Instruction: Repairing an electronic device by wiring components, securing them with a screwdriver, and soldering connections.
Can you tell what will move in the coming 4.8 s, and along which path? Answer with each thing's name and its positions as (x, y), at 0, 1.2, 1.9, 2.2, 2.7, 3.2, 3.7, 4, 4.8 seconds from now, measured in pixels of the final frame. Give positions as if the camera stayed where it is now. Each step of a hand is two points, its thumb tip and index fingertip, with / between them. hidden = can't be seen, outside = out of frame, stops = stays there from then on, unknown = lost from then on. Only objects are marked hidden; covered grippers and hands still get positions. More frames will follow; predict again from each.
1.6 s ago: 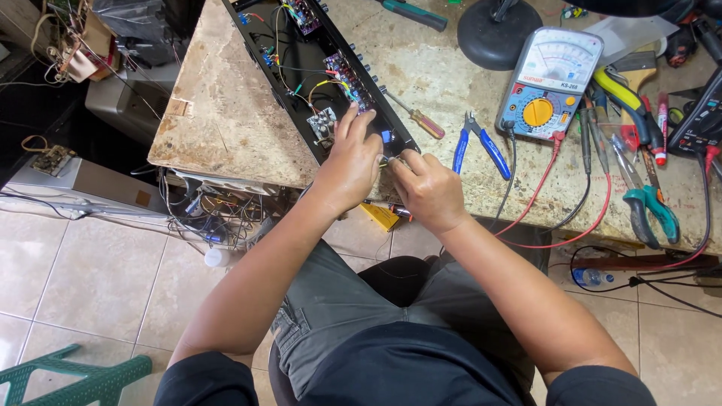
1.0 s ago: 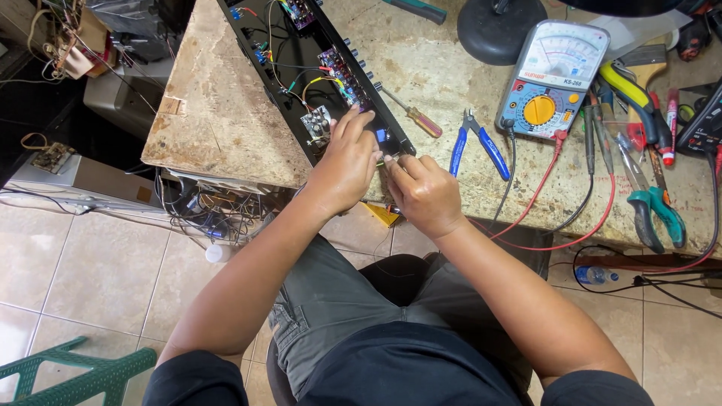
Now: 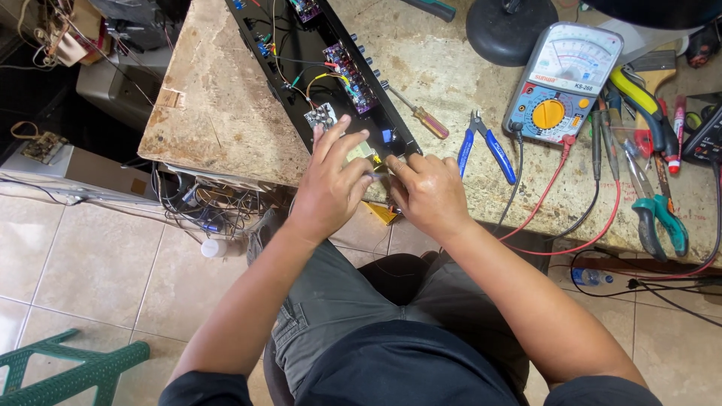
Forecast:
open black amplifier chassis: (319, 73) (319, 73) (319, 73) (319, 73) (319, 73) (317, 72) (319, 96) (290, 106) (295, 102)
left hand: (375, 175)/(366, 173) (382, 180)/(391, 163) (384, 149)/(386, 150) (380, 149)/(381, 150) (376, 146)/(374, 149) (390, 167)/(386, 134) (333, 202)/(325, 164) (351, 192)/(329, 169) (376, 113)/(365, 106)
right hand: (390, 181)/(389, 160) (399, 173)/(402, 168) (420, 146)/(420, 145) (421, 148)/(421, 148) (421, 147)/(422, 148) (415, 153)/(418, 142) (432, 172)/(432, 164) (428, 134)/(425, 125) (589, 166)/(616, 150)

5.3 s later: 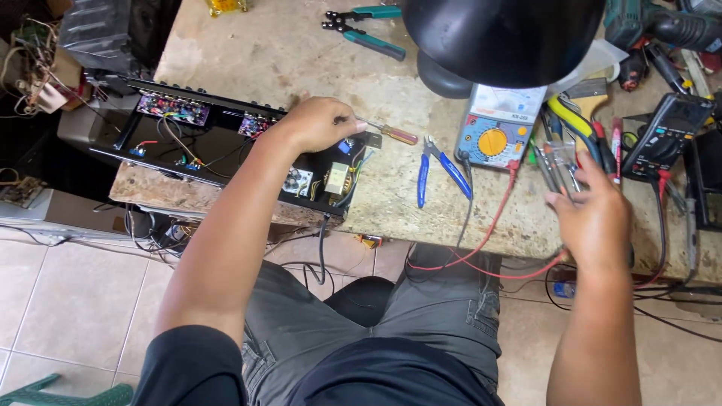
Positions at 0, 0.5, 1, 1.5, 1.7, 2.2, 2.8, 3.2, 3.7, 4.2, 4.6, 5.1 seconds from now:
multimeter probe with red lead: (560, 175) (476, 191) (379, 198) (386, 181) (379, 173) (378, 173) (379, 174) (378, 177) (380, 177) (422, 188) (442, 252) (533, 193)
multimeter probe with black lead: (546, 173) (469, 197) (326, 194) (314, 166) (316, 167) (319, 166) (321, 165) (320, 165) (320, 166) (323, 205) (424, 195) (542, 183)
left hand: (366, 125)/(353, 135) (360, 127)/(362, 109) (333, 179)/(335, 163) (334, 157)/(329, 147) (336, 158)/(331, 148) (334, 159)/(332, 150) (335, 159)/(333, 148) (336, 157)/(335, 149) (335, 160)/(334, 151) (335, 174)/(335, 163) (434, 220)/(433, 217) (370, 161)/(353, 146)
right hand: (549, 197)/(581, 153) (467, 220)/(484, 187) (383, 202)/(376, 181) (376, 185)/(373, 177) (370, 172)/(370, 160) (372, 171)/(371, 165) (372, 171)/(371, 166) (371, 171)/(370, 166) (371, 172)/(370, 167) (412, 192)/(405, 180) (437, 263)/(429, 252) (601, 223)/(592, 189)

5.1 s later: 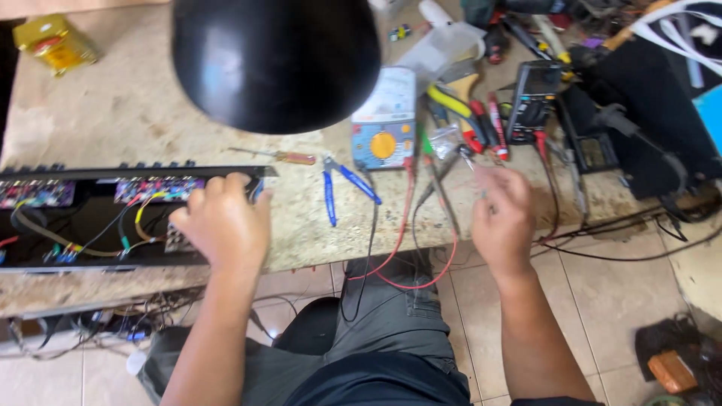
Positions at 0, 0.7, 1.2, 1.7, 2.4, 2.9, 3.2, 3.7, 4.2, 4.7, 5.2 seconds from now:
soldering iron: (632, 135) (677, 180) (565, 187) (439, 195) (372, 213) (340, 209) (330, 210) (344, 194) (302, 185) (273, 180) (267, 180)
left hand: (267, 194)/(243, 184) (249, 198)/(246, 192) (241, 200)/(235, 202) (309, 303)/(304, 302) (311, 341)/(312, 340) (210, 256)/(215, 246) (195, 208)/(190, 206) (270, 215)/(263, 209) (219, 196)/(215, 206) (231, 205)/(226, 211) (232, 201)/(227, 202)
right hand: (492, 198)/(475, 169) (687, 184)/(683, 176) (575, 208)/(574, 191) (487, 212)/(487, 196) (412, 221)/(424, 198) (379, 200)/(378, 196) (368, 201)/(370, 194) (384, 192)/(388, 182) (345, 179)/(349, 168) (303, 164)/(301, 167) (292, 169)/(292, 169)

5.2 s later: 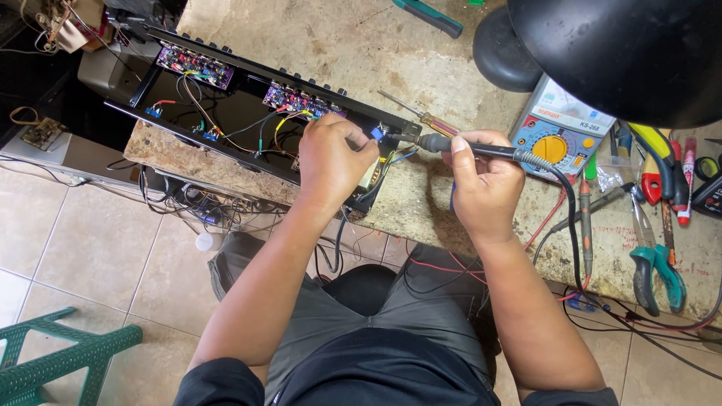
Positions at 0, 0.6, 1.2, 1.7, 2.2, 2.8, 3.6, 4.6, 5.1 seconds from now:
soldering iron: (457, 145) (453, 143) (453, 143) (453, 144) (500, 162) (541, 172) (479, 166) (456, 165) (451, 164)
left hand: (371, 145)/(366, 145) (371, 145)/(366, 143) (373, 143)/(368, 143) (375, 142)/(368, 142) (394, 178)/(384, 177) (390, 151)/(388, 151) (379, 148)/(375, 147) stops
right hand: (459, 140)/(456, 139) (456, 138)/(453, 136) (455, 137)/(452, 135) (454, 139)/(453, 135) (517, 157)/(511, 151) (554, 178)/(556, 168) (487, 164)/(485, 159) (460, 163)/(461, 157) (452, 167)/(457, 158)

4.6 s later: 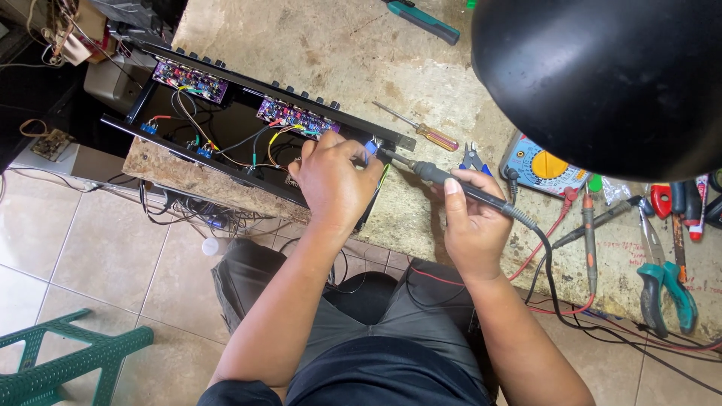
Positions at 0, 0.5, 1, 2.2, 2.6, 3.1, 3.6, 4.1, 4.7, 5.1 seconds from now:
soldering iron: (449, 182) (445, 180) (441, 187) (436, 191) (440, 188) (441, 188) (444, 187) (453, 193) stops
right hand: (454, 180)/(455, 174) (446, 183)/(452, 174) (439, 191)/(445, 179) (434, 197)/(433, 189) (441, 193)/(442, 180) (441, 192)/(444, 178) (446, 192)/(449, 179) (457, 198)/(461, 187) (464, 198)/(466, 187) (466, 200)/(468, 190)

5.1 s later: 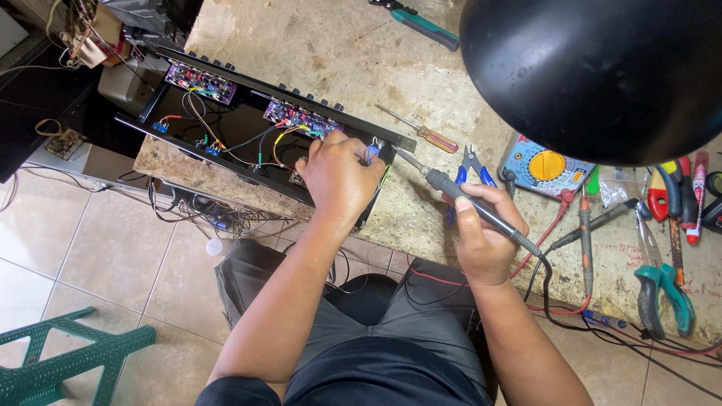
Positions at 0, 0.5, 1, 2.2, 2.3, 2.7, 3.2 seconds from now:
soldering iron: (457, 192) (478, 182) (474, 181) (472, 182) (472, 183) (476, 181) (478, 188)
left hand: (371, 164)/(367, 163) (375, 157)/(366, 158) (366, 158)/(367, 152) (374, 157)/(364, 136) (374, 158)/(365, 137) (362, 152)/(359, 144) (373, 238)/(326, 207)
right hand: (465, 199)/(467, 189) (479, 192)/(481, 182) (478, 191)/(481, 181) (475, 191)/(479, 181) (475, 191)/(479, 181) (480, 191)/(482, 180) (485, 205)/(492, 187)

